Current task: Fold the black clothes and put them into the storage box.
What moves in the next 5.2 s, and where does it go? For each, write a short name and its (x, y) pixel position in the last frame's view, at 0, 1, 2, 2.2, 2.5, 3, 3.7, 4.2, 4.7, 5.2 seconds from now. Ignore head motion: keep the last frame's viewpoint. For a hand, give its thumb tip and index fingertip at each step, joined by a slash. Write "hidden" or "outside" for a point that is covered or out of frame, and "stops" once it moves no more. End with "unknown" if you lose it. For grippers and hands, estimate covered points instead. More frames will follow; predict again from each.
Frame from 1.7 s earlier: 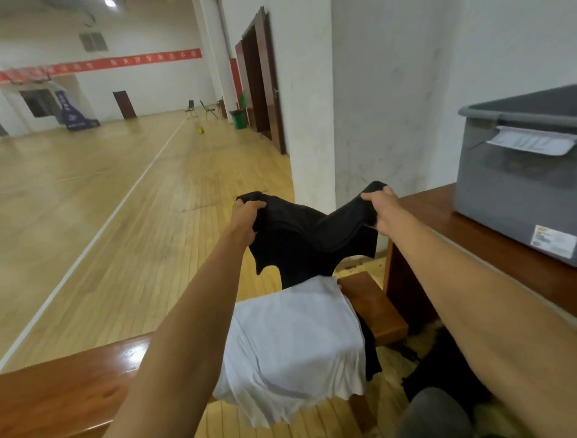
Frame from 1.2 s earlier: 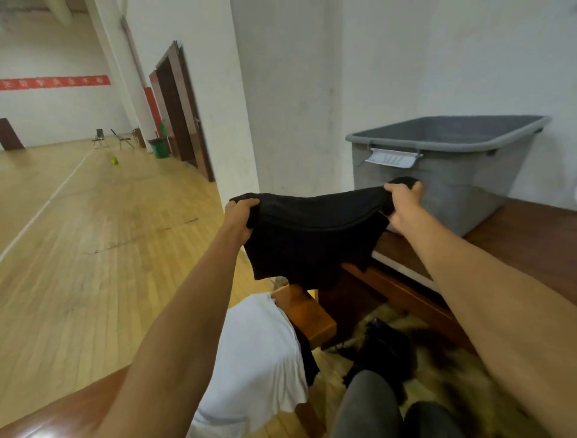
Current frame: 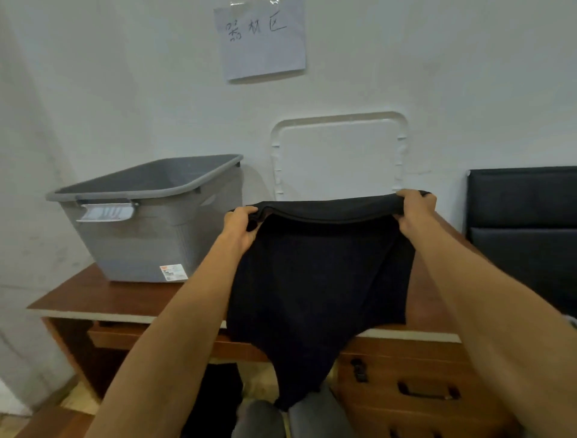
black tank top: (317, 284) (326, 287) (326, 289) (327, 288) (325, 288) (329, 292) (332, 290) (330, 288) (329, 289) (329, 271)
left hand: (258, 212)/(257, 210) (273, 223)/(266, 218) (302, 228)/(304, 228) (305, 232)/(307, 229) (310, 231)/(298, 213) (300, 231)/(295, 231) (300, 229)/(289, 221) (303, 225)/(293, 220) (304, 226)/(296, 222) (314, 265)/(305, 257)
right hand: (396, 193)/(411, 193) (372, 209)/(380, 211) (344, 228)/(346, 230) (343, 229)/(343, 225) (339, 227)/(347, 214) (346, 227)/(354, 221) (364, 219)/(382, 216) (336, 223)/(349, 217) (333, 222)/(345, 218) (333, 262)/(349, 253)

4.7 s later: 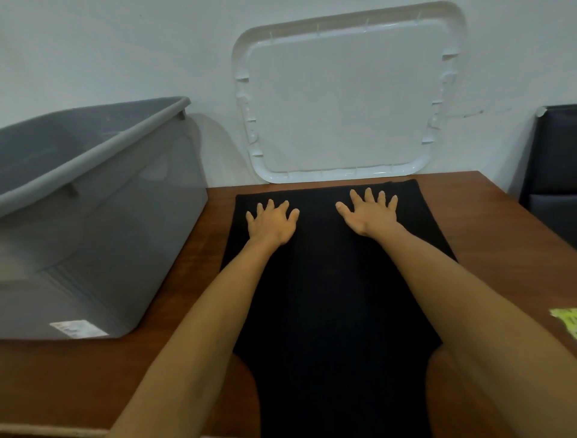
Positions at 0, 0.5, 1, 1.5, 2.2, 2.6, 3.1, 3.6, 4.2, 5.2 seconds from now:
black tank top: (335, 303) (341, 296) (344, 343) outside outside (364, 427) (346, 324) (337, 276) (330, 273) (339, 273)
left hand: (295, 211)/(283, 201) (317, 294)/(301, 273) (296, 335)/(287, 312) outside outside (246, 416)/(237, 387) (267, 293)/(256, 284) (281, 250)/(273, 247) (312, 254)/(312, 241) (283, 292)/(274, 270)
right hand: (339, 203)/(355, 191) (348, 284)/(371, 261) (387, 321)/(405, 294) outside outside (487, 387)/(511, 422) (421, 274)/(429, 265) (378, 236)/(391, 226) (333, 249)/(337, 231) (374, 286)/(393, 260)

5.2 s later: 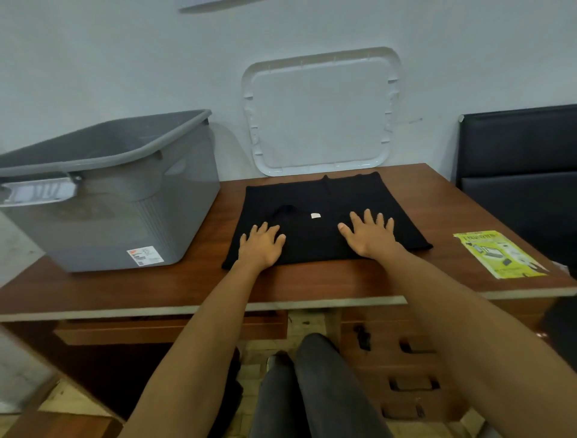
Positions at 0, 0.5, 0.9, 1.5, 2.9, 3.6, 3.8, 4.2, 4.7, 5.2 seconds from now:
black tank top: (320, 221) (321, 227) (317, 215) (314, 200) (317, 196) (317, 205) (318, 215) (313, 241) (322, 229) (332, 223)
left hand: (282, 234)/(275, 225) (246, 258)/(227, 261) (232, 225)/(237, 230) (237, 186)/(244, 191) (291, 181)/(293, 179) (295, 200)/(288, 192) (296, 209)/(288, 201) (290, 233)/(279, 228) (230, 236)/(223, 239) (247, 206)/(240, 207)
right hand: (342, 225)/(356, 213) (401, 246)/(415, 250) (403, 203)/(401, 206) (388, 164)/(399, 168) (344, 178)/(343, 177) (333, 191)/(341, 184) (335, 200)/(341, 192) (308, 222)/(308, 216) (224, 273)/(233, 249) (270, 238)/(266, 235)

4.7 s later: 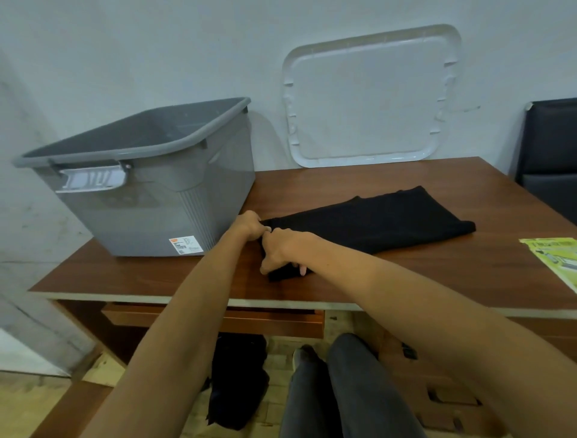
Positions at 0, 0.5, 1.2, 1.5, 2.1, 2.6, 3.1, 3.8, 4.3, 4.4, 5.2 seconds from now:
black tank top: (365, 226) (378, 218) (400, 208) (417, 209) (419, 213) (390, 208) (375, 221) (351, 194) (318, 50) (305, 8) (143, 31)
left hand: (268, 228)/(260, 231) (285, 198)/(278, 199) (372, 157)/(370, 152) (403, 163)/(404, 157) (396, 176)/(404, 173) (375, 203)/(355, 194) (352, 214)/(328, 213) (332, 195)/(324, 205) (289, 84)/(284, 104) (276, 55)/(270, 79) (145, 69)/(149, 83)
right hand: (264, 267)/(272, 242) (311, 233)/(306, 229) (416, 200)/(410, 199) (446, 207)/(441, 205) (469, 203)/(471, 205) (390, 209)/(396, 196) (388, 208)/(404, 218) (368, 179)/(377, 188) (341, 59)/(348, 73) (331, 29)/(337, 41) (192, 61)/(196, 58)

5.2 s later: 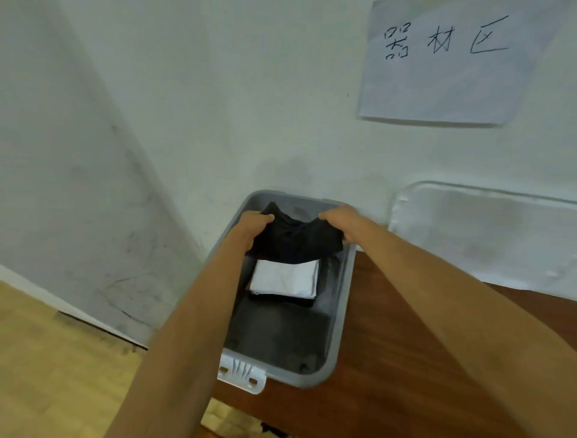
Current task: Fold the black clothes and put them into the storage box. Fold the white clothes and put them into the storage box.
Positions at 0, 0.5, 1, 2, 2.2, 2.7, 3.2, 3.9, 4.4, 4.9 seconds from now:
black tank top: (294, 239) (279, 249) (282, 262) (287, 257) (287, 258) (286, 258) (281, 264) stops
left hand: (273, 218)/(271, 221) (261, 240)/(262, 236) (266, 263)/(263, 255) (284, 261)/(275, 245) (285, 262)/(276, 242) (284, 260)/(275, 242) (283, 253)/(278, 252) (369, 252)/(356, 251) (452, 278)/(434, 261) (400, 317)/(388, 300)
right hand: (320, 219)/(327, 222) (300, 237)/(308, 236) (303, 263)/(310, 258) (293, 267)/(307, 255) (295, 269)/(309, 256) (296, 266)/(309, 254) (293, 261)/(304, 246) (378, 256)/(381, 236) (468, 282)/(467, 259) (414, 315)/(421, 301)

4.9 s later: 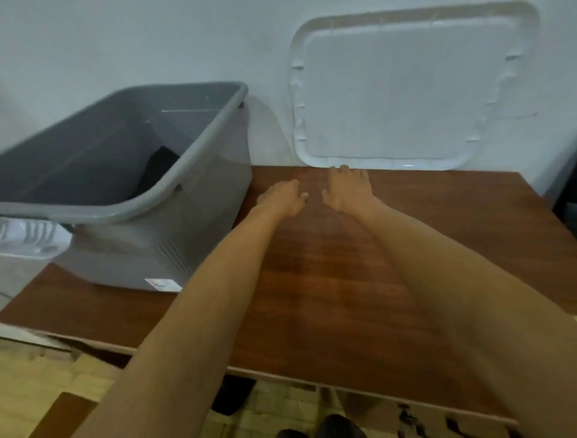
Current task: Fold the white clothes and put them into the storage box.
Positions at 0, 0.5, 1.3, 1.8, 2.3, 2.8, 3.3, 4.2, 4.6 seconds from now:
left hand: (306, 192)/(295, 184) (267, 297)/(263, 282) outside outside outside outside outside outside outside
right hand: (325, 192)/(334, 179) (274, 290)/(286, 265) outside outside outside outside outside outside outside

